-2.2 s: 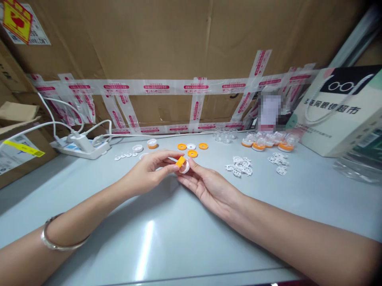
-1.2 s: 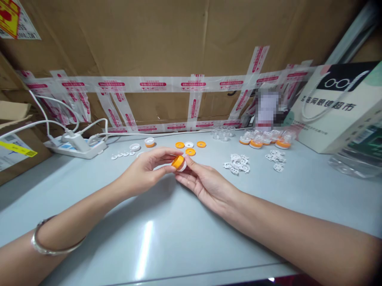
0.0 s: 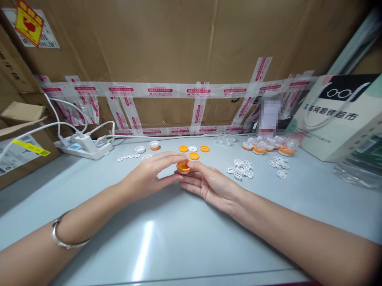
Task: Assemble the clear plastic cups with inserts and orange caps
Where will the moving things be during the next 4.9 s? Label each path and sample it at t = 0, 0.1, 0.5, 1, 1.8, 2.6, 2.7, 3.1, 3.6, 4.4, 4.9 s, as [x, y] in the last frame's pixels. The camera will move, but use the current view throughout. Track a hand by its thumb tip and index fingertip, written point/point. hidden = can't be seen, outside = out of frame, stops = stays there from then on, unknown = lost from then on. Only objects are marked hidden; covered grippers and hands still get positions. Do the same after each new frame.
orange and white cap: [183, 167] [183, 165] [179, 162] [183, 168] [183, 169] [181, 159] [180, 159] [182, 160] [182, 161] [184, 178] [184, 177]
left hand: [179, 175]/[189, 160] [177, 172]/[187, 159] [172, 164]/[181, 158] [175, 171]/[187, 164] [177, 173]/[186, 165] [175, 166]/[182, 159] [176, 167]/[183, 159] [174, 164]/[185, 164] [179, 168]/[184, 168] [185, 185]/[184, 169] [184, 183]/[186, 164]
right hand: [186, 163]/[182, 164] [187, 161]/[181, 163] [189, 154]/[177, 164] [192, 174]/[182, 160] [193, 172]/[181, 163] [184, 161]/[181, 154] [185, 161]/[181, 157] [188, 161]/[182, 160] [188, 164]/[185, 162] [182, 179]/[188, 175] unknown

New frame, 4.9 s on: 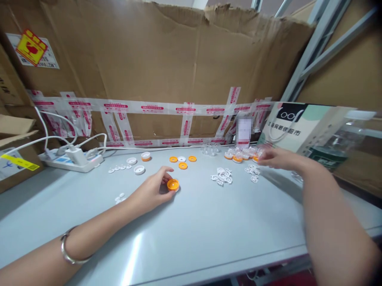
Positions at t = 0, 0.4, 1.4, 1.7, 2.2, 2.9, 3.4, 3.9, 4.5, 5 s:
white plastic stem: hidden [249, 171] [173, 174] [172, 175] [174, 178] [180, 183] [175, 175] [178, 182] [179, 184] [179, 180]
white slotted plastic insert: hidden hidden hidden [219, 171] [214, 163] [182, 170] [182, 173] [180, 177] [180, 180] [177, 177]
left hand: [173, 190]/[176, 174] [173, 192]/[176, 174] [174, 184]/[179, 165] [173, 182]/[179, 166] [174, 186]/[181, 170] [179, 192]/[188, 174] [175, 185]/[178, 165] [178, 187]/[184, 172] [180, 190]/[183, 180] [178, 187]/[181, 169]

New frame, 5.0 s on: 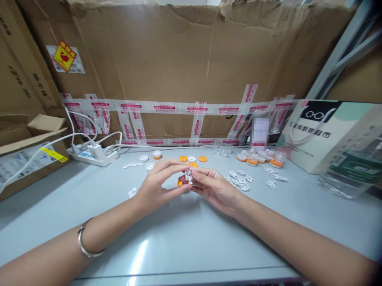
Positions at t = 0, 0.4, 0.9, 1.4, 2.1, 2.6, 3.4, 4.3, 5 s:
white plastic stem: [190, 179] [190, 181] [182, 169] [183, 171] [191, 185] [190, 181] [188, 176] [188, 179] [187, 174]
white slotted plastic insert: [189, 176] [189, 179] [182, 166] [183, 167] [191, 183] [190, 179] [187, 174] [188, 178] [186, 172]
white slotted plastic insert: hidden hidden hidden [234, 174] [196, 173] [194, 171] [189, 173] [190, 177] [187, 172]
left hand: [189, 185]/[193, 168] [191, 191]/[194, 171] [182, 177]/[184, 160] [182, 178]/[185, 162] [190, 194]/[199, 178] [189, 190]/[197, 172] [186, 182]/[193, 166] [185, 183]/[195, 171] [185, 181]/[191, 165]
right hand: [192, 172]/[184, 175] [190, 177]/[182, 178] [223, 160]/[224, 161] [234, 171]/[234, 172] [196, 169]/[194, 172] [196, 169]/[192, 168] [189, 176]/[186, 172] [188, 180]/[184, 174] [196, 161]/[189, 166]

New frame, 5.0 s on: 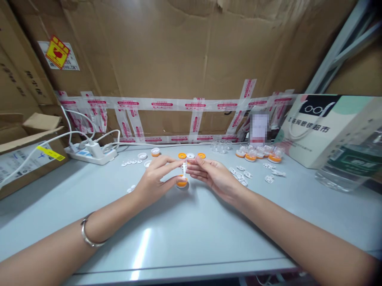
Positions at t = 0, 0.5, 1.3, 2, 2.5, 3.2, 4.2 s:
white slotted plastic insert: [184, 168] [183, 169] [182, 175] hidden hidden hidden hidden
white slotted plastic insert: [185, 168] [185, 169] [183, 175] stops
clear plastic cup: hidden hidden hidden hidden [225, 145] [196, 149] [182, 173]
left hand: [183, 177]/[188, 161] [184, 178]/[190, 161] [181, 176]/[184, 175] [182, 178]/[183, 179] [182, 180]/[184, 172] [184, 190]/[179, 176] [185, 189]/[182, 181]
right hand: [194, 157]/[186, 162] [187, 167]/[184, 163] [183, 174]/[182, 173] [183, 175]/[182, 175] [226, 145]/[227, 142] [199, 150]/[201, 143] [183, 179]/[178, 173]

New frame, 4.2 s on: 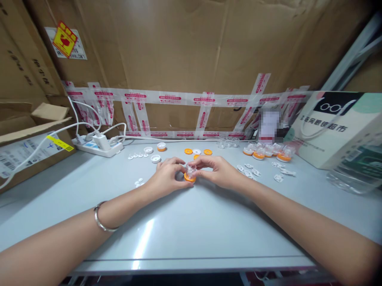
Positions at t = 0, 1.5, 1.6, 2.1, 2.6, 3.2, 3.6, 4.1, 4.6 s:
orange and white cap: [190, 177] [190, 176] [191, 177] [196, 173] [198, 176] [194, 165] [189, 160] stops
white slotted plastic insert: [190, 170] [190, 170] [190, 171] [196, 163] [199, 165] [193, 156] [187, 151] stops
clear plastic cup: [192, 168] [190, 168] [190, 169] [196, 162] [199, 163] [193, 155] [187, 150] stops
left hand: [193, 184]/[189, 177] [195, 182]/[193, 177] [195, 182]/[194, 177] [195, 182]/[199, 151] [196, 181]/[202, 154] [195, 164]/[195, 151] [189, 157]/[187, 146] [191, 160]/[188, 147] [188, 158]/[189, 148]
right hand: [193, 174]/[187, 168] [194, 180]/[188, 169] [197, 184]/[186, 167] [197, 178]/[193, 154] [198, 179]/[195, 157] [194, 171]/[192, 145] [192, 162]/[186, 165] [191, 166]/[188, 162] [196, 159]/[186, 166]

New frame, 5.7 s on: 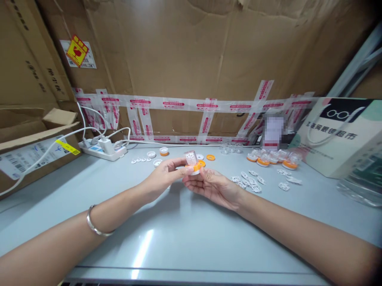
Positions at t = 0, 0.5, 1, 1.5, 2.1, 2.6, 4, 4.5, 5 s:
orange and white cap: [195, 168] [193, 166] [194, 164] [194, 164] [193, 168] [194, 168] hidden [285, 165] hidden
clear plastic cup: [191, 158] [186, 158] [186, 158] [187, 157] [187, 158] [187, 158] hidden [286, 159] hidden
left hand: [195, 168]/[201, 166] [194, 166]/[198, 166] [193, 166]/[194, 165] [194, 165]/[197, 164] [192, 168]/[198, 165] [192, 167]/[197, 165] [197, 183]/[203, 176] [181, 155]/[186, 151] [135, 161]/[135, 158]
right hand: [199, 169]/[188, 173] [198, 166]/[192, 165] [198, 165]/[196, 164] [198, 164]/[194, 163] [197, 167]/[189, 170] [197, 166]/[189, 169] unknown

